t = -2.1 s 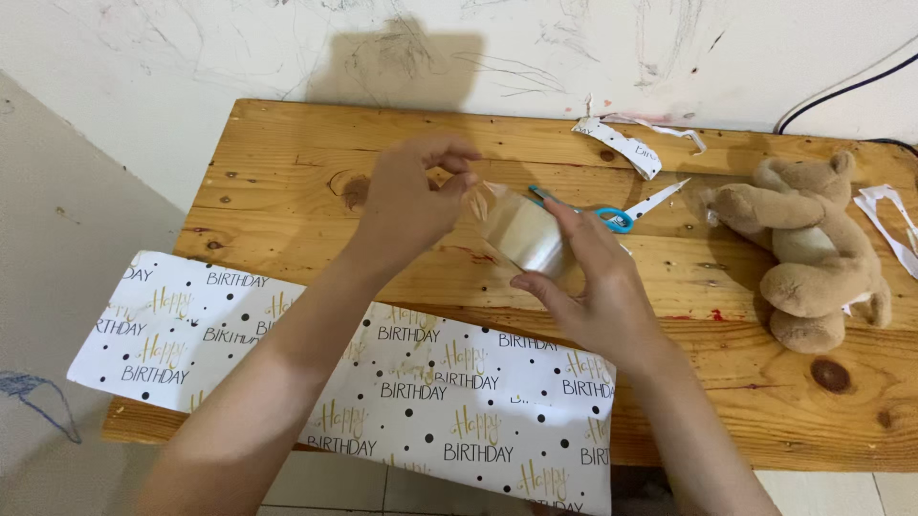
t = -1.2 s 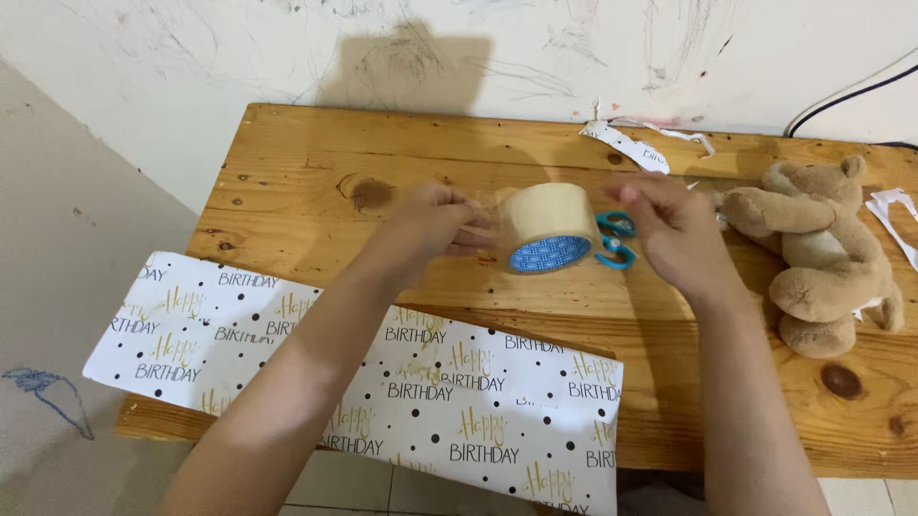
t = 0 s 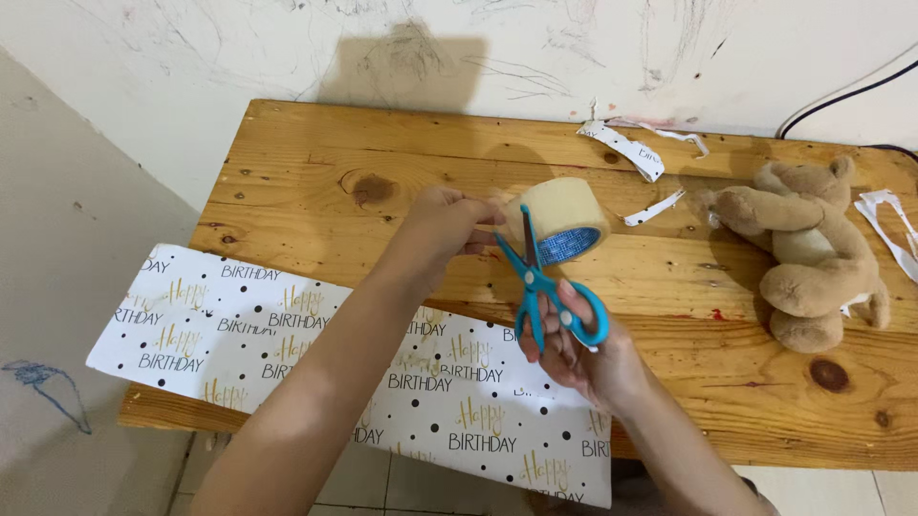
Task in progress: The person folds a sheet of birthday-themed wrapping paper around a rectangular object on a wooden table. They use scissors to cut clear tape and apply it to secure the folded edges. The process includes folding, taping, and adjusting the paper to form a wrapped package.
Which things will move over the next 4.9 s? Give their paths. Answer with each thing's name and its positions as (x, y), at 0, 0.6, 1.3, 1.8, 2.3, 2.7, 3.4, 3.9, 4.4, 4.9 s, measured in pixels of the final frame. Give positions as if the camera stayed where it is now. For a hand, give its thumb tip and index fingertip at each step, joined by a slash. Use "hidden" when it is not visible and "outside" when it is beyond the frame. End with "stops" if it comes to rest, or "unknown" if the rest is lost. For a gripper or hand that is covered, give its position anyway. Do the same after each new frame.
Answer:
roll of clear tape: (559, 221) (566, 217) (563, 219) (570, 224) (589, 261) (562, 120) stops
blue scissors: (542, 284) (531, 262) (533, 264) (545, 276) (594, 330) (629, 275) (625, 310) (626, 319) stops
folded birthday wrapping paper: (370, 374) (370, 374) (370, 374) (370, 374) (370, 374) (370, 374) (370, 374) (370, 374) (370, 374) (345, 379)
small piece of clear tape: hidden hidden hidden hidden hidden (526, 199) (516, 269) (507, 325) (485, 360) (453, 378)
left hand: (494, 206)/(496, 216) (495, 195)/(491, 213) (492, 201)/(494, 216) (483, 203)/(487, 205) (508, 210)/(512, 219) (505, 195)/(516, 206) (513, 264)/(508, 259) (480, 343)/(487, 332) (445, 372)/(430, 326) (448, 422)/(439, 331)
right hand: (575, 281)/(538, 327) (558, 254)/(528, 301) (549, 268)/(536, 301) (566, 269)/(547, 317) (603, 349)/(590, 348) (622, 298)/(627, 291) (653, 323)/(637, 294) (527, 325)/(521, 327) (501, 357)/(505, 339) (466, 376)/(467, 377)

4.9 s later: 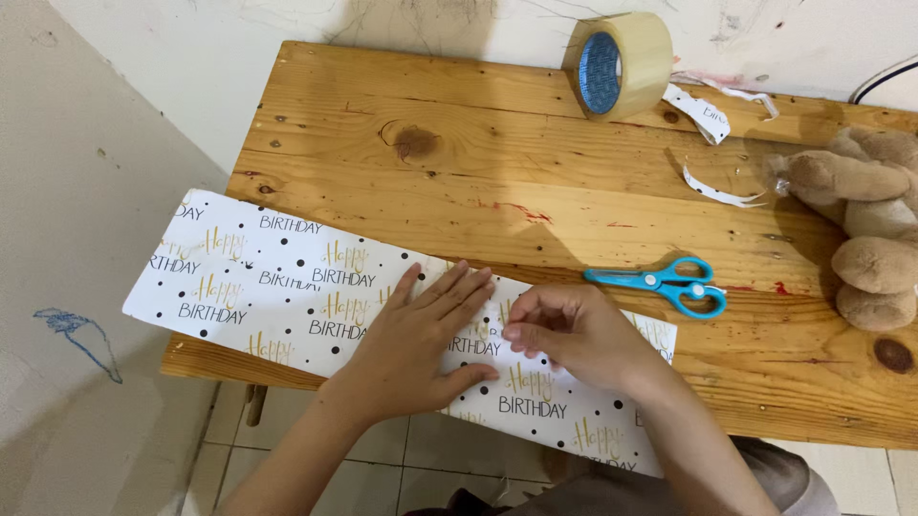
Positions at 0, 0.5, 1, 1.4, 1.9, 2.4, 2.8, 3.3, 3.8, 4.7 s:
small piece of clear tape: (498, 333) (489, 331) (486, 327) (514, 314) (487, 325) (487, 323) (491, 328) (509, 340) hidden hidden
left hand: (495, 376)/(487, 284) (498, 376)/(477, 266) (496, 373)/(475, 267) (494, 373)/(501, 309) (499, 381)/(487, 272) (497, 378)/(486, 272) (484, 377)/(485, 328) (482, 379)/(492, 329) (489, 391)/(494, 316) (283, 281)/(233, 236)
right hand: (513, 331)/(512, 333) (502, 330)/(506, 337) (496, 327)/(502, 338) (524, 318)/(526, 324) (495, 323)/(503, 333) (499, 322)/(505, 333) (497, 328)/(523, 326) (517, 351)/(565, 330) (568, 313)/(593, 313) (550, 362)/(580, 295)

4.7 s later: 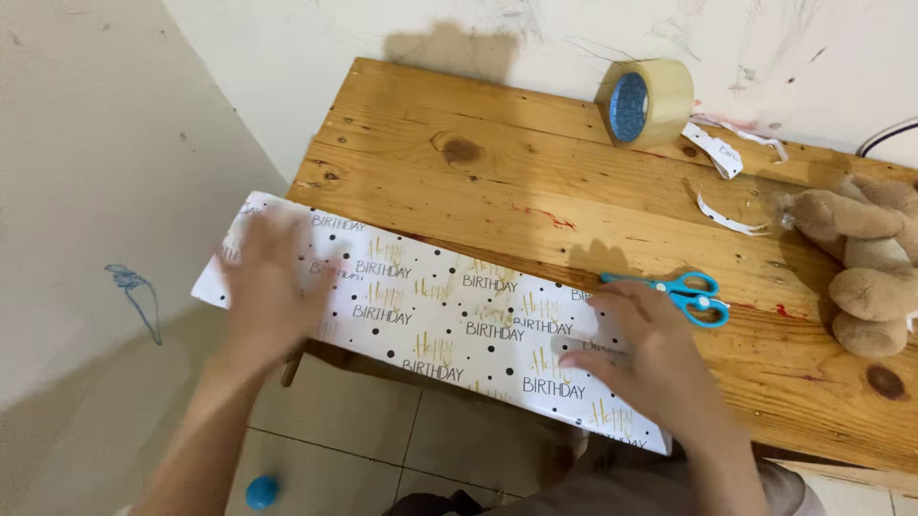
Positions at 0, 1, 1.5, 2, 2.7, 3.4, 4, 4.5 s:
folded birthday wrapping paper: (438, 315) (417, 263) (459, 272) (478, 269) (491, 275) (427, 205) (427, 217) (430, 193)
left hand: (339, 263)/(302, 220) (200, 233)/(209, 231) (312, 188)/(279, 154) (495, 275)/(478, 204) (488, 253)/(472, 223) (388, 199)/(388, 197) (421, 449)/(419, 383) (409, 375)/(413, 363)
right hand: (568, 359)/(600, 301) (661, 254)/(675, 230) (638, 273)/(642, 264) (693, 263)/(705, 224) (716, 232)/(753, 207) (508, 389)/(451, 370) (540, 385)/(472, 363) (509, 342)/(506, 338)

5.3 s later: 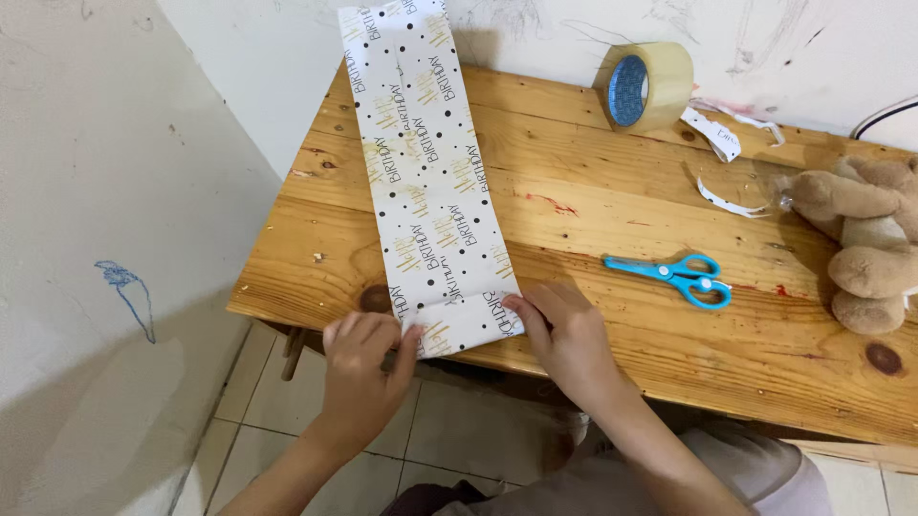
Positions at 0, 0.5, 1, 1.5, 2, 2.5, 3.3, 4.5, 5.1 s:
folded birthday wrapping paper: (427, 183) (429, 184) (432, 190) (440, 202) (436, 204) (433, 201) (417, 194) (424, 202) (424, 207)
left hand: (419, 331)/(404, 343) (422, 333)/(407, 352) (425, 330)/(399, 355) (445, 334)/(434, 377) (452, 339)/(439, 380) (449, 351)/(463, 387) (466, 373)/(458, 331) (474, 369)/(463, 310) (481, 359)/(487, 339)
right hand: (511, 304)/(516, 299) (503, 310)/(522, 310) (500, 313)/(524, 309) (524, 293)/(558, 289) (469, 413)/(470, 329) (471, 423)/(457, 347) (452, 391)/(460, 304) (499, 339)/(478, 300) (493, 365)/(521, 350)

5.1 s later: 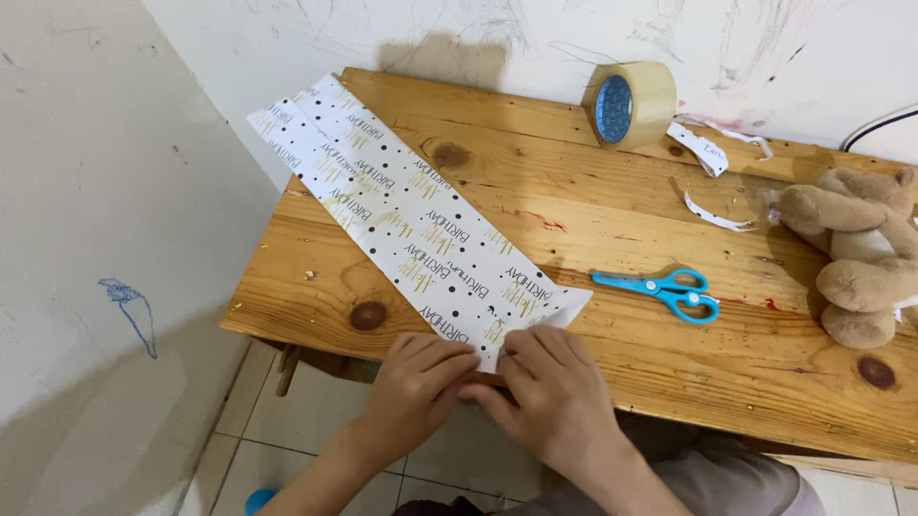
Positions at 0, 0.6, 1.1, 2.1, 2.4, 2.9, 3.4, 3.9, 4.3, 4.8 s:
left hand: (467, 376)/(472, 357) (473, 358)/(472, 338) (481, 356)/(481, 322) (514, 343)/(499, 315) (519, 349)/(541, 297) (519, 299)/(506, 297) (528, 284)/(519, 260) (564, 284)/(565, 275) (570, 263)/(570, 261) (545, 336)/(551, 297)
right hand: (476, 384)/(503, 368) (498, 343)/(503, 333) (499, 350)/(503, 307) (544, 372)/(540, 298) (545, 364)/(559, 289) (551, 374)/(552, 303) (564, 283)/(578, 267) (584, 272)/(584, 265) (583, 271)/(586, 260) (586, 321)/(602, 319)

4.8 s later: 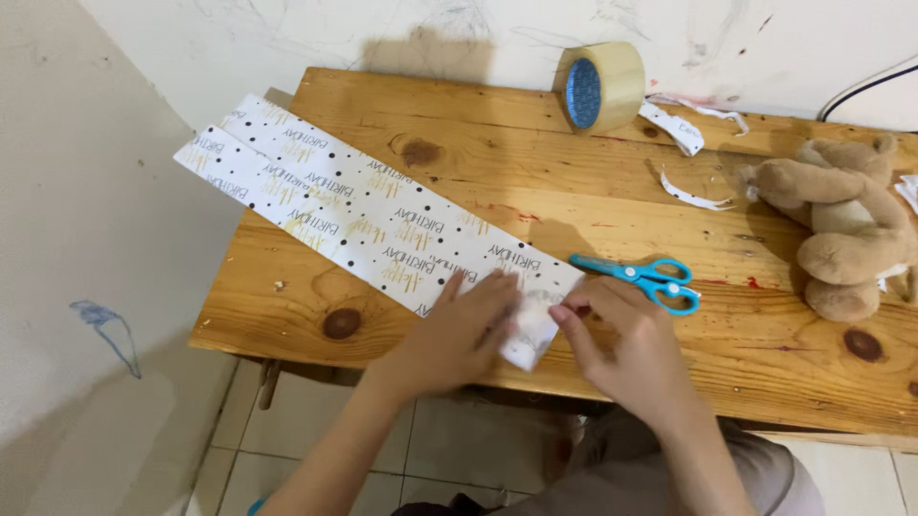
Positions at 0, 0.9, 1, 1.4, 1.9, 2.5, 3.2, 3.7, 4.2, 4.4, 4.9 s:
folded birthday wrapping paper: (382, 229) (372, 240) (375, 238) (376, 218) (383, 224) (383, 221) (378, 219) (383, 222) (377, 229) (349, 236) (354, 236)
left hand: (518, 329)/(524, 288) (448, 400)/(464, 367) (443, 394)/(450, 368) (403, 388)/(410, 373) (408, 385)/(399, 390) (404, 381)/(397, 394) (396, 364)/(373, 370) (400, 371)/(403, 370) (410, 373)/(395, 340) (451, 383)/(425, 341) (502, 344)/(503, 329)
right hand: (556, 311)/(573, 309) (525, 413)/(504, 325) (518, 419)/(498, 330) (506, 384)/(489, 338) (498, 332)/(499, 325) (477, 322)/(500, 316) (473, 317)/(493, 292) (435, 412)/(422, 345) (479, 346)/(476, 291) (479, 318)/(481, 265) (534, 352)/(501, 314)

